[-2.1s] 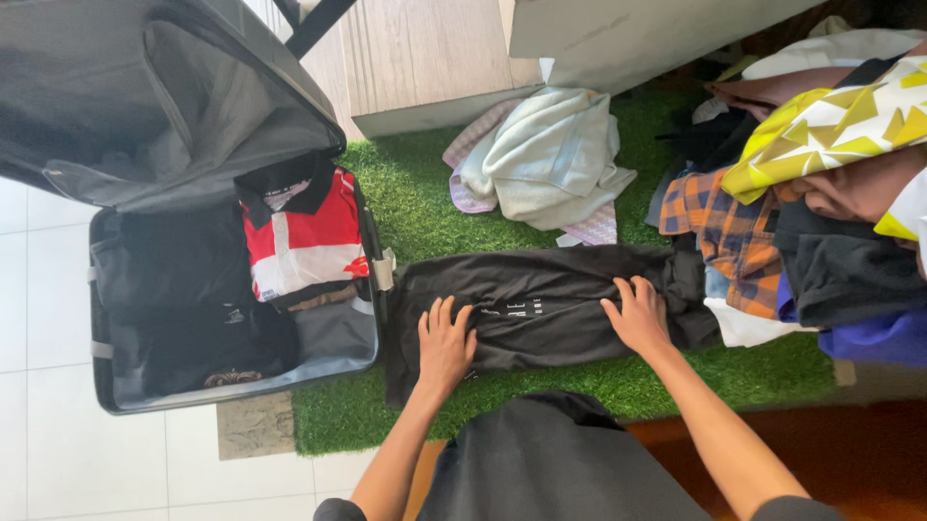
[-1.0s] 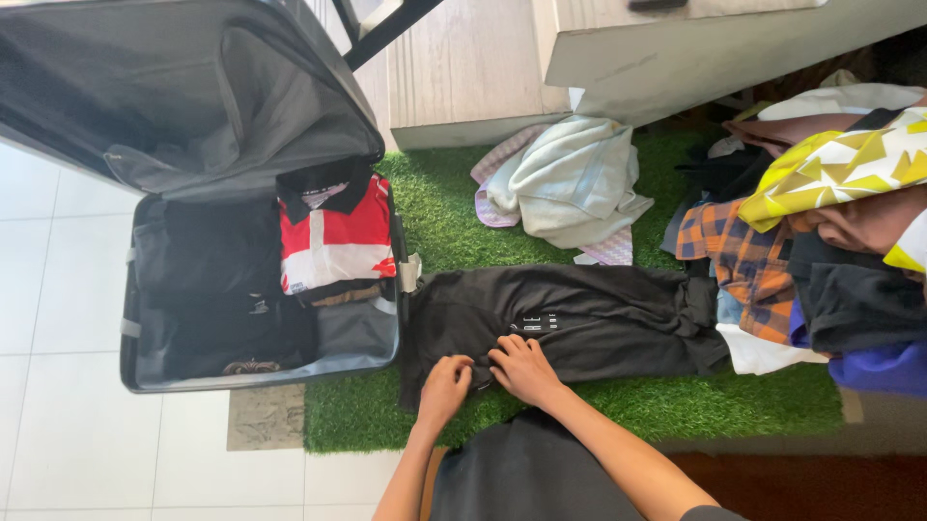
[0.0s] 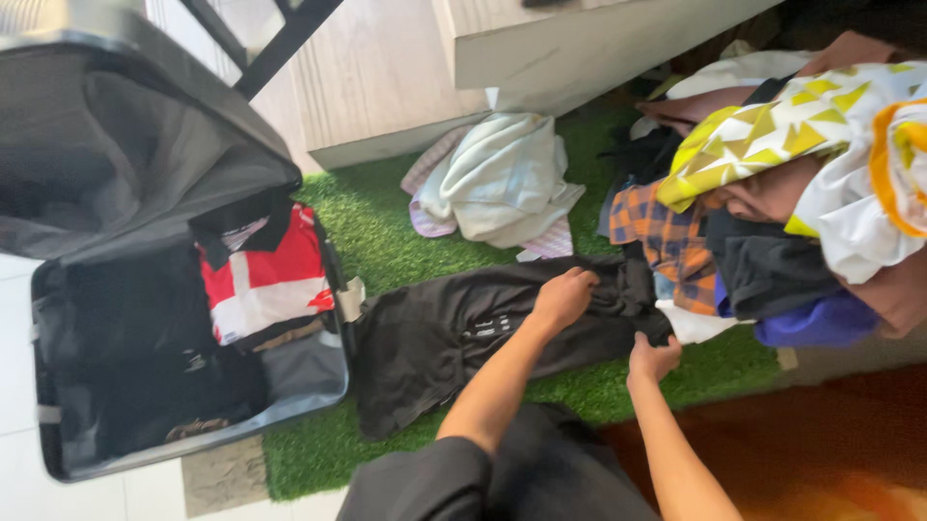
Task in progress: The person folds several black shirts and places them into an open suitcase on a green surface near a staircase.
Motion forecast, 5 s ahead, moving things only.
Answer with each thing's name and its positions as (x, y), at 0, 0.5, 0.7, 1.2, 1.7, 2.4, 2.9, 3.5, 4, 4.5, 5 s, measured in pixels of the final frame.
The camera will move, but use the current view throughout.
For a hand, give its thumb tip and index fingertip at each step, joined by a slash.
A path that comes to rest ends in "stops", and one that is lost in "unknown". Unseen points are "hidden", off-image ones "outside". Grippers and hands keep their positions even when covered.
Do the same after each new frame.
black t-shirt with white lettering: (507, 330) (496, 337) (484, 336) (482, 342) (478, 338) (481, 338) (495, 331) (464, 340) (451, 342) (457, 333) (479, 325)
left hand: (590, 289)/(594, 283) (594, 282)/(608, 270) (536, 269)/(550, 264) (515, 290)/(512, 282) (575, 279)/(589, 272) (579, 276)/(586, 275) (567, 265)/(575, 259) (473, 297)/(482, 285) (434, 328)/(427, 306) (415, 399)/(377, 401) (474, 387)/(448, 359)
right hand: (642, 331)/(672, 335) (626, 336)/(649, 324) (572, 366)/(579, 346) (527, 383)/(529, 361) (572, 334)/(603, 312) (580, 341)/(605, 326) (594, 337)/(605, 331) (489, 371)/(494, 353) (466, 397)/(462, 365) (371, 331)/(374, 292) (420, 290)/(425, 264)

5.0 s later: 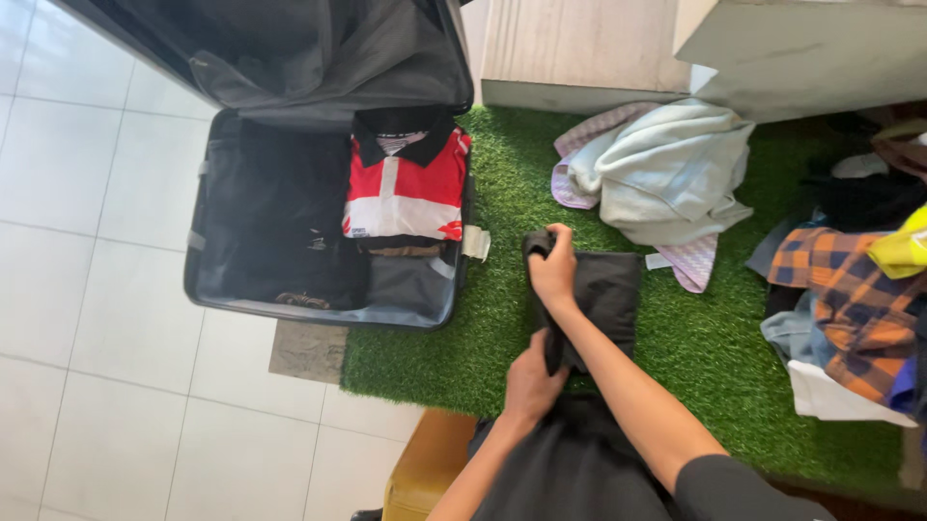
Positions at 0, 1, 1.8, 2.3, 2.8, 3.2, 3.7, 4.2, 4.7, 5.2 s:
black t-shirt with white lettering: (587, 308) (600, 324) (591, 331) (601, 329) (599, 318) (599, 318) (588, 317) (608, 329) (596, 324) (594, 328)
left hand: (562, 366)/(544, 329) (587, 374)/(604, 348) (585, 301)/(587, 269) (598, 275)/(592, 233) (569, 292)/(568, 272) (542, 321)/(532, 293) (586, 324)/(587, 285) (577, 322)/(570, 278) (549, 317)/(527, 297) (544, 330)/(536, 305)
right hand: (536, 251)/(550, 227) (571, 303)/(574, 270) (588, 301)/(606, 272) (655, 341)/(668, 334) (637, 353)/(641, 340) (666, 294)/(699, 277) (586, 320)/(600, 290) (649, 339)/(684, 318) (641, 345)/(654, 340) (629, 353)/(627, 349)

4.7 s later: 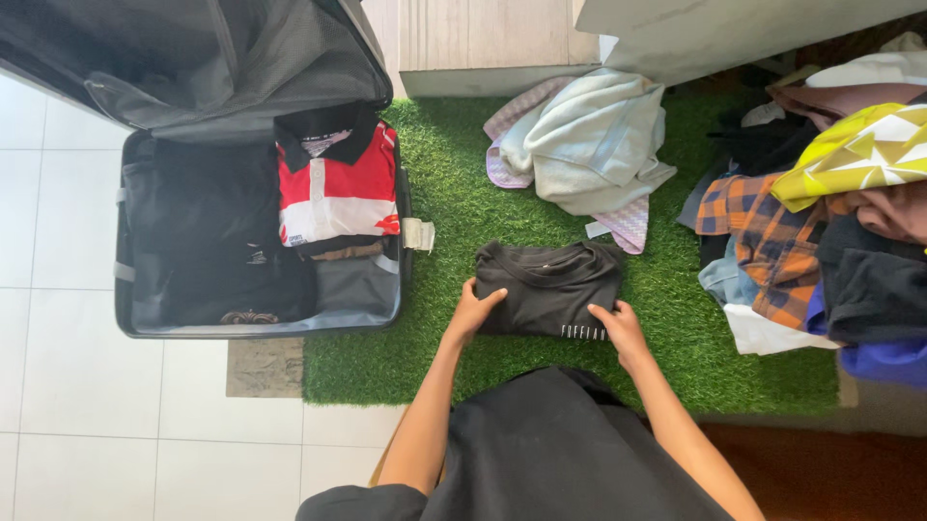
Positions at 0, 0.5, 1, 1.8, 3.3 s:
black t-shirt with white lettering: (549, 292) (548, 297) (489, 280) (224, 280) (228, 279)
left hand: (503, 292)/(482, 277) (501, 306)/(491, 284) (426, 292)/(417, 266) (167, 298)/(171, 277) (256, 287)/(216, 246)
right hand: (593, 304)/(606, 299) (583, 314)/(582, 311) (529, 304)/(526, 282) (267, 302)/(273, 285) (264, 300)/(253, 264)

